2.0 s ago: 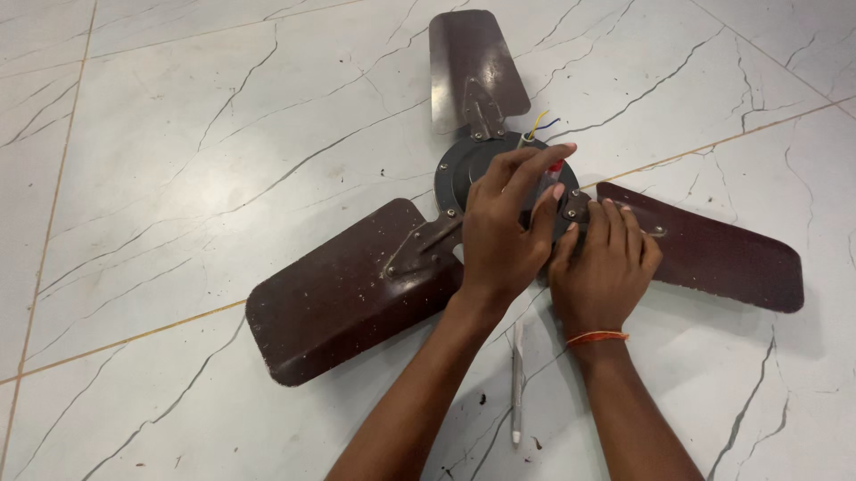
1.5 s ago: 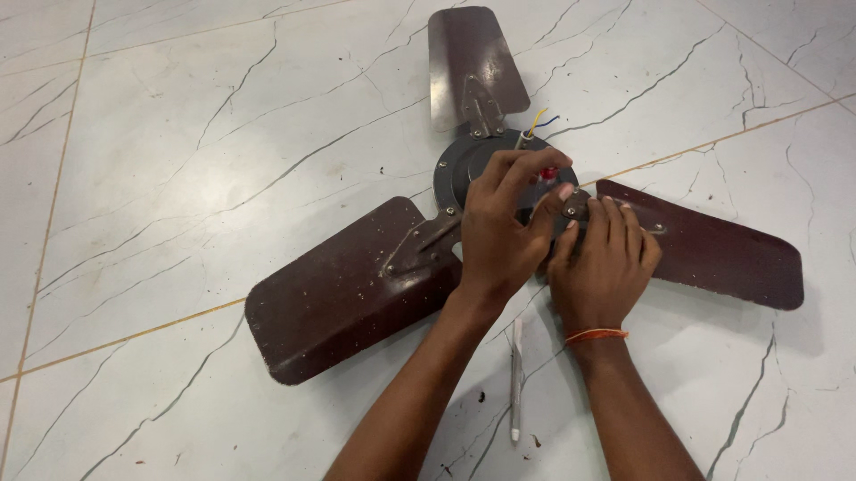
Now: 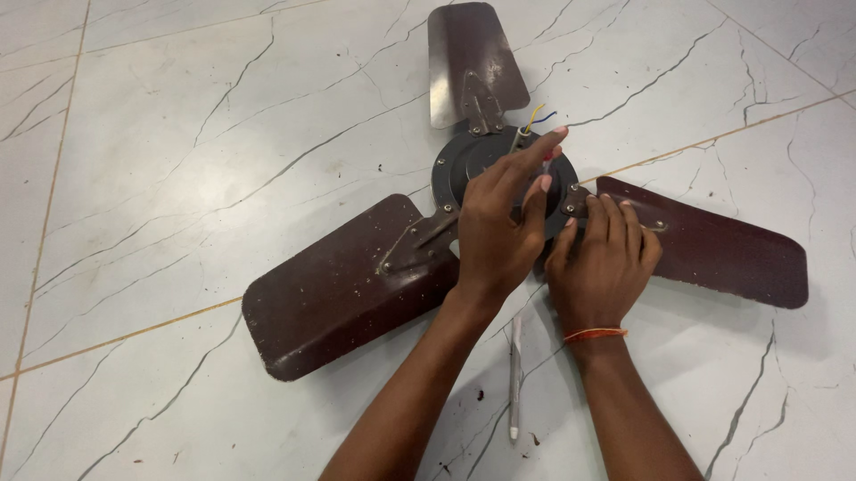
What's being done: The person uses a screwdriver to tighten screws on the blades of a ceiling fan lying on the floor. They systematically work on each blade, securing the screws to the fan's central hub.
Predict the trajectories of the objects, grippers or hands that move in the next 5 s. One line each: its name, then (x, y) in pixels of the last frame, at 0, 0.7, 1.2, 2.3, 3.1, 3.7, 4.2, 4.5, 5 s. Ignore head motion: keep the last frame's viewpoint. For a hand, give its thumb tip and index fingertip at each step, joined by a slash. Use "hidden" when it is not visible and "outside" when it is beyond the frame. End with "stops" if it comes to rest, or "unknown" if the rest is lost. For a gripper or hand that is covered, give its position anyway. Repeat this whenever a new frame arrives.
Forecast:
clear tester screwdriver with red cap: (543, 176) (533, 175) (551, 176) (562, 189) (569, 194) (582, 179) (560, 192) (572, 178) (665, 221)
left hand: (545, 182)/(559, 131) (533, 190)/(553, 137) (548, 184)/(570, 137) (535, 196)/(556, 156) (521, 299)/(514, 229) (523, 305)/(513, 230) (528, 300)/(512, 228) (521, 303)/(512, 229) (519, 284)/(509, 224)
right hand: (573, 220)/(592, 198) (573, 218)/(591, 198) (572, 217)/(588, 205) (545, 232)/(553, 219) (552, 232)/(555, 217) (538, 229)/(560, 224) (534, 230)/(552, 223) (534, 230)/(552, 217) (596, 237)/(598, 225)

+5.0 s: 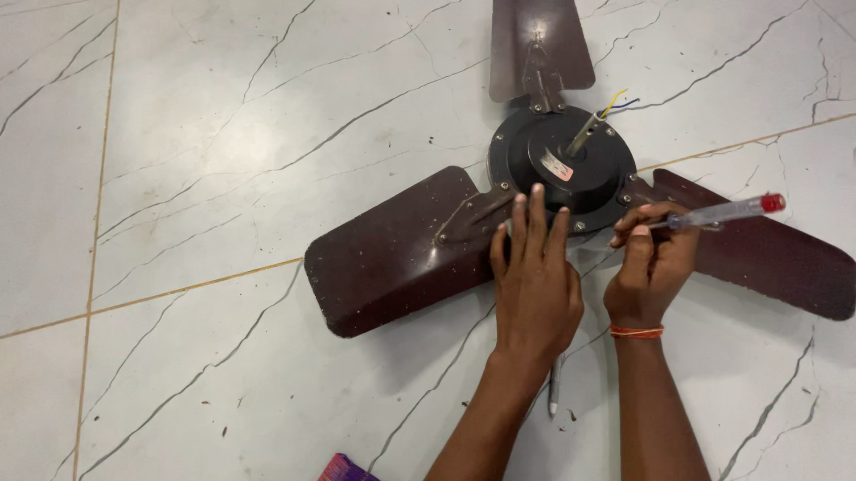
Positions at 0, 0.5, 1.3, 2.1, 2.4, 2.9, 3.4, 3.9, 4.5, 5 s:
clear tester screwdriver with red cap: (716, 215) (697, 207) (667, 200) (678, 204) (681, 229) (658, 268) (677, 252) (644, 244) (636, 238) (623, 236)
left hand: (562, 266)/(558, 208) (515, 254)/(503, 197) (546, 240)/(530, 202) (540, 254)/(530, 202) (532, 259)/(529, 206) (527, 261)/(532, 208) (527, 258)/(537, 206) stops
right hand: (643, 226)/(645, 214) (655, 214)/(636, 196) (656, 220)/(654, 211) (663, 204)/(669, 198) (660, 248)/(760, 225) (648, 261)/(728, 265) (680, 256)/(750, 247) (645, 245)/(684, 240) (633, 243)/(680, 225) (634, 242)/(652, 215)

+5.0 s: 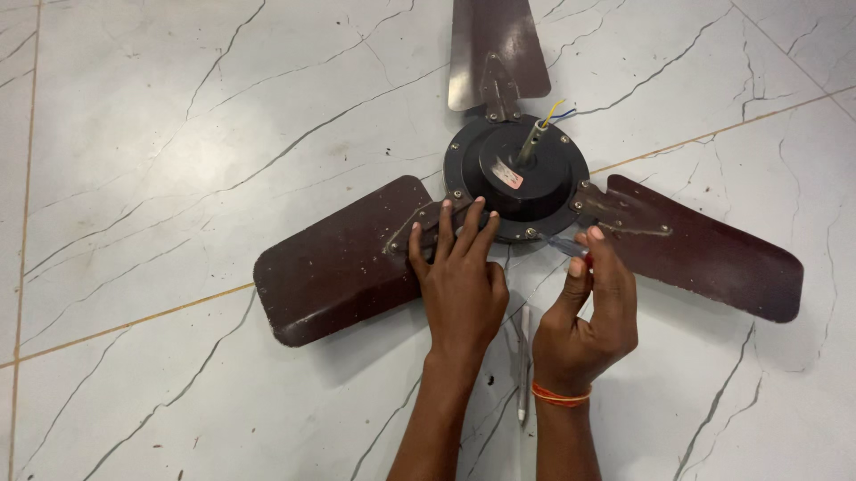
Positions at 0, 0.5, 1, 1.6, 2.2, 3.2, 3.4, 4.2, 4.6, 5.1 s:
clear tester screwdriver with red cap: (570, 249) (562, 249) (571, 250) (591, 246) (583, 251) (566, 255) (567, 254) (600, 245) (589, 242) (574, 238)
right hand: (581, 254)/(595, 228) (571, 253)/(586, 228) (586, 256)/(600, 242) (619, 260)/(634, 246) (599, 254)/(612, 258) (573, 254)/(597, 285) (575, 258)/(602, 280) (630, 258)/(645, 253) (622, 257)/(634, 252) (606, 255)/(617, 247)

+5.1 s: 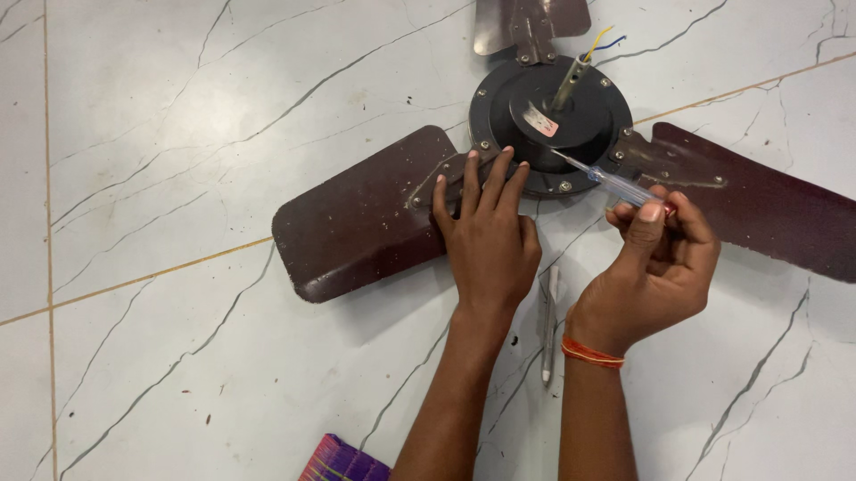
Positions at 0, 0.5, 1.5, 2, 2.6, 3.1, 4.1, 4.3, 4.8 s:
clear tester screwdriver with red cap: (618, 186) (621, 190) (627, 205) (626, 204) (618, 203) (613, 207) (620, 212) stops
right hand: (655, 203)/(668, 196) (656, 205)/(671, 198) (657, 209)/(680, 198) (650, 208)/(675, 192) (637, 204)/(662, 194) (624, 209)/(654, 225) (627, 200)/(658, 194) (637, 206)/(662, 191) (649, 205)/(673, 203)

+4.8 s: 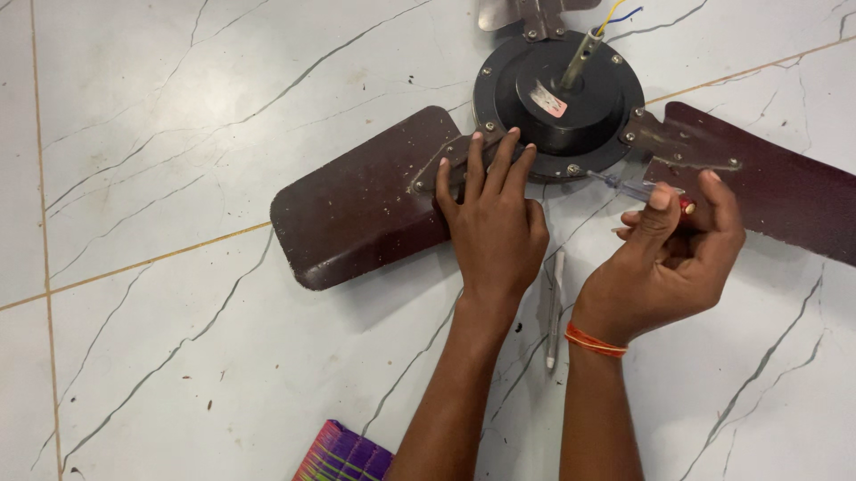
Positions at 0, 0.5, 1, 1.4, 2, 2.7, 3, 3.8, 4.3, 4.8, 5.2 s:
clear tester screwdriver with red cap: (637, 191) (635, 189) (632, 182) (624, 185) (626, 190) (623, 196) (632, 196) (636, 191) (635, 188) (658, 185) (776, 206)
left hand: (522, 203)/(526, 149) (522, 203)/(525, 149) (522, 203)/(526, 150) (523, 203)/(526, 150) (522, 202)/(526, 148) (523, 204)/(526, 150) (523, 205)/(527, 151) (524, 202)/(527, 148) (527, 202)/(529, 149) (555, 204)/(542, 150) (513, 189)/(518, 127)
right hand: (667, 185)/(692, 182) (675, 197)/(678, 175) (659, 194)/(692, 176) (639, 184)/(665, 191) (639, 196)/(661, 194) (641, 191)/(660, 195) (662, 192)/(662, 197) (691, 211)/(659, 189) (691, 204)/(657, 185) (718, 205)/(687, 181) outside/(813, 200)

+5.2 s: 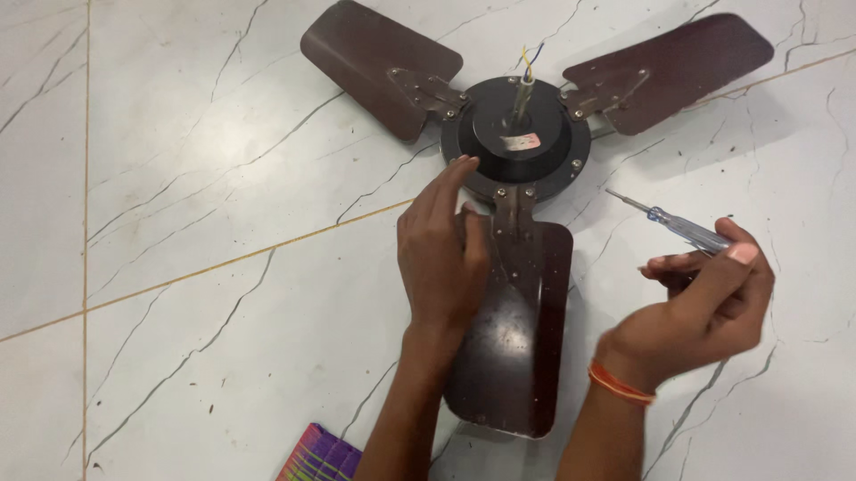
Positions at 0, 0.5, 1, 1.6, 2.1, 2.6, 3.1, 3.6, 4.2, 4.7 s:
clear tester screwdriver with red cap: (683, 228) (686, 201) (578, 187) (552, 209) (557, 221) (564, 226) (559, 229) (551, 225) (553, 216) (570, 191)
three-blade brown ceiling fan: (515, 138) (518, 134) (519, 133) (507, 122) (518, 120) (523, 118) (522, 120) (519, 118) (517, 119) (517, 125)
left hand: (466, 216)/(468, 164) (507, 216)/(496, 185) (496, 215)/(472, 175) (493, 215)/(486, 169) (502, 213)/(496, 168) (509, 211)/(503, 165) (512, 208)/(501, 167) (515, 207)/(501, 166) (520, 214)/(514, 170) (517, 226)/(509, 164)
right hand: (755, 250)/(717, 224) (758, 214)/(716, 204) (621, 187)/(603, 178) (569, 237)/(575, 213) (591, 245)/(579, 231) (581, 246)/(576, 248) (583, 245)/(578, 248) (577, 242)/(569, 245) (560, 236)/(571, 223) (548, 242)/(562, 211)

